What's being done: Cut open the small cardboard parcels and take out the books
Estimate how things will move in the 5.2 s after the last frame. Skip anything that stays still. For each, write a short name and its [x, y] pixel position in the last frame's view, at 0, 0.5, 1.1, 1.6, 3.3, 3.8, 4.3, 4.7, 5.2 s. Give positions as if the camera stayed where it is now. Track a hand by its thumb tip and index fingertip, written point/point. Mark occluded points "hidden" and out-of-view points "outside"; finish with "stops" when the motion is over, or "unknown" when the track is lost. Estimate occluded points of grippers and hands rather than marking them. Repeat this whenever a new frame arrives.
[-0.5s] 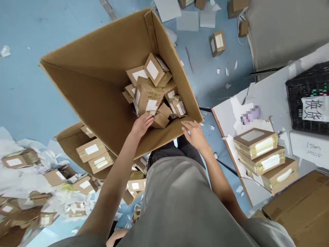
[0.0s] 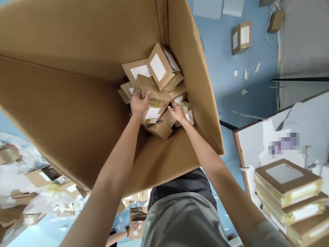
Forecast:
small narrow taped cardboard parcel: [286, 183] [286, 183] [286, 183] hidden [298, 180] [324, 167] [322, 168] stops
taped cardboard parcel with wide white label: [296, 210] [296, 210] [296, 210] hidden [298, 198] [326, 191] [325, 193] [316, 187] outside
taped cardboard parcel with narrow white label: [310, 233] [310, 233] [310, 233] [310, 233] [296, 205] [322, 199] [328, 204] stops
larger cardboard parcel with handwritten numbers: [152, 100] [136, 108] hidden outside [306, 221] outside outside stops
left hand: [149, 92]/[142, 91] [130, 117]/[125, 114] unknown
right hand: [165, 105]/[167, 103] [142, 119]/[147, 114] unknown

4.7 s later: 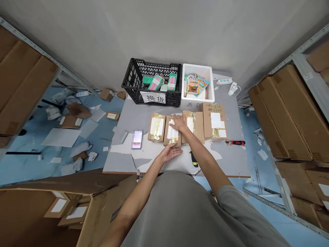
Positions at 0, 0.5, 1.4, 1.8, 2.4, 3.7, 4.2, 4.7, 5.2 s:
small narrow taped cardboard parcel: [157, 128] [157, 128] [155, 127] [151, 148] [164, 155] [169, 157] [170, 158] [172, 156] [172, 156]
taped cardboard parcel with wide white label: [173, 131] [173, 121] stops
left hand: [177, 143]/[178, 143] [180, 136]/[179, 135] [161, 142]/[148, 130] [148, 166]/[138, 148] [153, 164]/[146, 148] [156, 167]/[155, 163] [150, 161]/[151, 160] [155, 164]/[155, 155] [160, 165]/[160, 158]
right hand: [170, 123]/[174, 114] [173, 117]/[175, 108] [174, 141]/[181, 130] [168, 157]/[175, 145] [172, 165]/[179, 156] [181, 167]/[181, 161] [184, 159]/[185, 157] [189, 159]/[188, 156] [184, 165]/[184, 158]

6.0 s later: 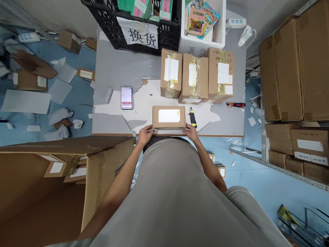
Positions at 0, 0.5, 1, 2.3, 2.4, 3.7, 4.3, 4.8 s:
small narrow taped cardboard parcel: [169, 117] [166, 119] [169, 117] [154, 117] [152, 116] [165, 119] [164, 116] [164, 116]
left hand: [154, 130]/[154, 126] [151, 118]/[149, 119] [155, 119]/[157, 117] [132, 121]/[134, 120] [131, 122]/[133, 120] [149, 122]/[148, 122] [168, 86]/[161, 81] [166, 87]/[161, 81]
right hand: [182, 128]/[181, 123] [179, 115]/[184, 123] [184, 114]/[184, 121] [158, 117]/[158, 119] [153, 117]/[152, 119] [178, 121]/[181, 123] [223, 87]/[225, 88] [219, 88]/[219, 89]

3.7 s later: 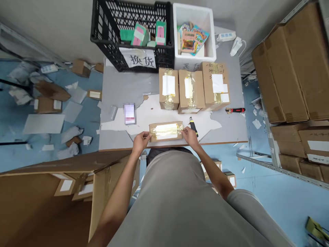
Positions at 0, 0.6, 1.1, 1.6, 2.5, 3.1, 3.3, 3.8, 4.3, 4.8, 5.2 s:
taped cardboard parcel with wide white label: [169, 89] [168, 88] [164, 89] [160, 85] stops
taped cardboard parcel with narrow white label: [191, 91] [191, 91] [186, 92] [182, 87] stops
larger cardboard parcel with handwritten numbers: [216, 85] [215, 86] [211, 85] [208, 81] stops
black and yellow utility knife: [193, 126] [193, 126] [193, 126] [193, 126] [173, 127] [158, 128] [155, 128] [165, 127] [189, 125] [192, 127] [193, 128]
left hand: [152, 136]/[150, 136] [167, 100]/[161, 96] [165, 102]/[161, 96] [155, 106]/[149, 101] [154, 132]/[154, 128] [156, 132]/[156, 127] [156, 132]/[157, 127] [156, 132]/[157, 127] [156, 130]/[154, 127] [155, 129]/[154, 128] [152, 128]/[149, 128]
right hand: [179, 132]/[182, 134] [219, 95]/[223, 96] [216, 97]/[216, 97] [204, 108]/[208, 108] unknown

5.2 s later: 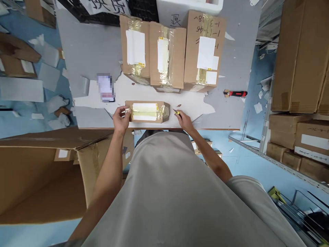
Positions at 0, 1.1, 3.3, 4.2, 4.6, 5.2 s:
small narrow taped cardboard parcel: [147, 112] [157, 110] [155, 112] [147, 109] stops
black and yellow utility knife: [178, 115] [164, 111] [144, 127] [169, 113] [166, 112] [163, 110]
left hand: [131, 110]/[128, 109] [136, 103]/[139, 102] [138, 103]/[140, 104] [154, 108]/[157, 102] [158, 111]/[162, 107] [159, 112]/[163, 104]
right hand: [176, 114]/[174, 112] [163, 111]/[164, 105] [142, 129]/[147, 124] [167, 115]/[167, 112] [165, 113]/[164, 110] [163, 113]/[165, 110]

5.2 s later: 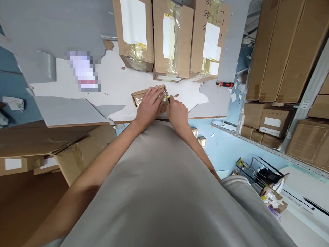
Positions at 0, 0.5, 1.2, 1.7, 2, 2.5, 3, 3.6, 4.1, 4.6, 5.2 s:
small narrow taped cardboard parcel: [150, 100] [153, 100] [142, 103] [155, 101] [164, 101] [165, 102] [165, 103] [164, 103] [163, 104] [153, 105] [159, 100]
black and yellow utility knife: [169, 100] [172, 108] [174, 101] [181, 101] [185, 102] [162, 104] [158, 104] [198, 103] [186, 104] [179, 107] [178, 100]
left hand: [166, 102]/[168, 94] [167, 101]/[169, 93] [143, 108]/[141, 96] [147, 106]/[140, 96] [151, 106]/[148, 100] [150, 105]/[149, 98] [150, 107]/[149, 100] [149, 107]/[148, 100] [148, 106]/[145, 100] [134, 107]/[129, 102] [146, 105]/[146, 100]
right hand: [171, 103]/[169, 100] [176, 113]/[174, 112] [171, 98]/[169, 98] unknown

